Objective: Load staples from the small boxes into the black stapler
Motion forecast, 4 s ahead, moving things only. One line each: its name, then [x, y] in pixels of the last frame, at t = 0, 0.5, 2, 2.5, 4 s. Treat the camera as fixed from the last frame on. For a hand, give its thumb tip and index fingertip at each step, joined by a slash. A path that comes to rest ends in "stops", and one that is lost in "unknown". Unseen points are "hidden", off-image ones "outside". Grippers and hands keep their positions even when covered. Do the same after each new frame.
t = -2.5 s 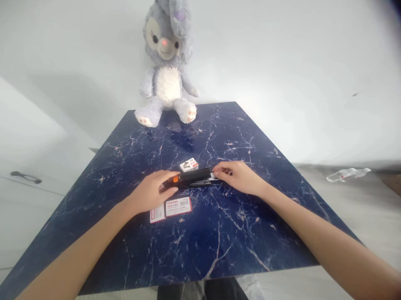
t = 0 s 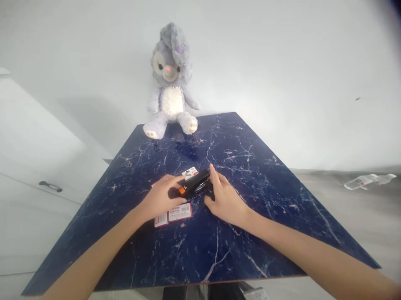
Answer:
black stapler with orange button: [195, 184] [206, 184] stops
red and white staple box: [180, 212] [180, 212] [163, 211] [176, 207] [194, 199]
left hand: [185, 199]/[187, 179] [176, 208]/[179, 188] [166, 216]/[157, 219] [180, 212]/[170, 209] [198, 213]/[193, 200]
right hand: [209, 196]/[211, 164] [216, 181]/[212, 160] [206, 190]/[208, 164] stops

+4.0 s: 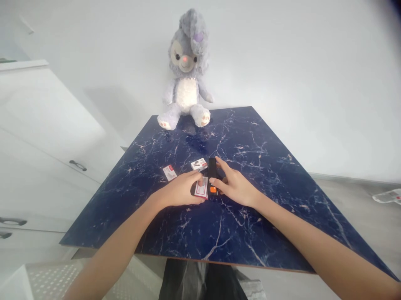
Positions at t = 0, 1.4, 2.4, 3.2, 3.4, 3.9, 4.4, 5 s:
black stapler with orange button: [213, 175] [212, 178] [212, 178] [213, 178] [221, 167] [266, 141] [267, 145] [267, 145]
red and white staple box: [169, 172] [199, 185] [202, 184] [204, 184] [212, 174] [257, 148] stops
red and white staple box: [201, 187] [201, 196] [201, 196] [203, 196] [212, 184] [259, 156] stops
small white box with black picture: [199, 165] [199, 165] [200, 167] [203, 168] [211, 161] [251, 139] stops
left hand: [203, 199]/[200, 187] [202, 201]/[204, 164] [193, 174]/[197, 169] [202, 200]/[199, 160] [212, 189]/[211, 154] [259, 160]/[252, 134] [238, 185]/[236, 186] [234, 189]/[225, 192]
right hand: [214, 179]/[215, 156] [212, 181]/[212, 158] [212, 181]/[213, 158] [213, 180]/[213, 158] [223, 169]/[223, 152] [269, 140]/[264, 139] [254, 149]/[249, 146] [224, 168]/[232, 177]

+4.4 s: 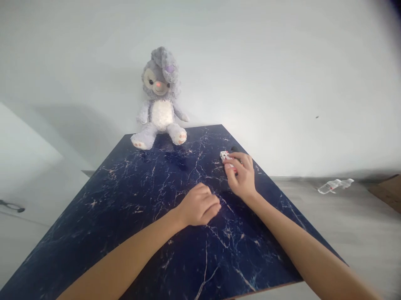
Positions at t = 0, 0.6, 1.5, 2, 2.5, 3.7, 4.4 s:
left hand: [219, 205]/[217, 206] [216, 209]/[208, 213] [217, 209]/[210, 213] [217, 211]/[207, 216] [216, 213]/[203, 217] [210, 202]/[203, 210] [212, 204]/[206, 210]
right hand: [228, 167]/[224, 164] [204, 188]/[212, 197] [202, 190]/[204, 197] [202, 191]/[203, 197] [203, 192]/[206, 198] [212, 186]/[226, 195] [207, 189]/[220, 197]

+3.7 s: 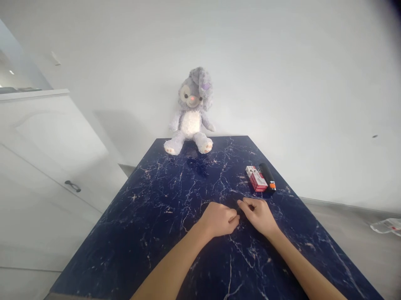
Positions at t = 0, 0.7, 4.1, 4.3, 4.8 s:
left hand: [236, 217]/[228, 223] [238, 219]/[231, 223] [221, 274]/[204, 293] [212, 212]/[203, 225] [197, 197]/[190, 204]
right hand: [239, 201]/[254, 212] [234, 203]/[247, 214] [254, 282]/[247, 267] [295, 219]/[316, 198] [282, 190]/[286, 180]

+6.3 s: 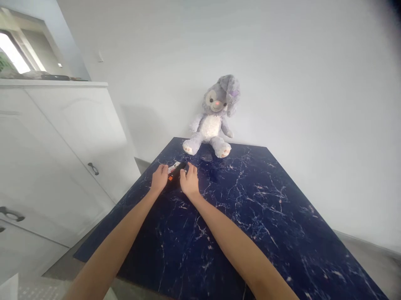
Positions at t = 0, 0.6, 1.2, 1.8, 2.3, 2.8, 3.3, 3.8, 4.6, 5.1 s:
black stapler with orange button: [177, 172] [183, 174] [182, 175] [185, 172] stops
red and white staple box: [171, 169] [170, 172] [168, 172] [160, 166] [172, 164] [192, 182] [193, 186] [193, 185] [194, 189] [190, 191]
strip of silver staples: hidden hidden hidden [201, 169] [200, 169] [205, 179] [203, 181] hidden hidden hidden
left hand: [167, 167]/[169, 169] [172, 179]/[171, 169] [169, 174]/[167, 170] [158, 167]/[157, 164] [168, 168]/[169, 163] [188, 183]/[189, 178] [190, 184]/[191, 181] [189, 185]/[191, 182] [192, 196]/[196, 182] [186, 190]/[194, 179]
right hand: [183, 171]/[188, 163] [193, 173]/[189, 165] [199, 173]/[194, 169] [205, 169]/[203, 167] [202, 167]/[201, 166] [207, 182]/[206, 179] [205, 182]/[203, 180] [206, 180]/[205, 178] [199, 186]/[197, 176] [205, 178]/[206, 170]

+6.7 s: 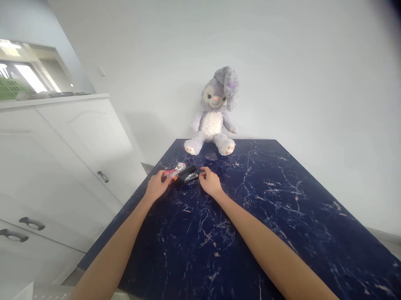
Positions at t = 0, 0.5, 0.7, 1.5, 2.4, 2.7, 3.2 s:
red and white staple box: [173, 177] [173, 177] [173, 177] [173, 177] [176, 184] [177, 186] hidden
left hand: [170, 177]/[168, 174] [172, 177]/[172, 174] [170, 177]/[170, 177] [170, 178]/[167, 177] [183, 184]/[184, 174] [190, 192]/[188, 177] [181, 183]/[180, 177]

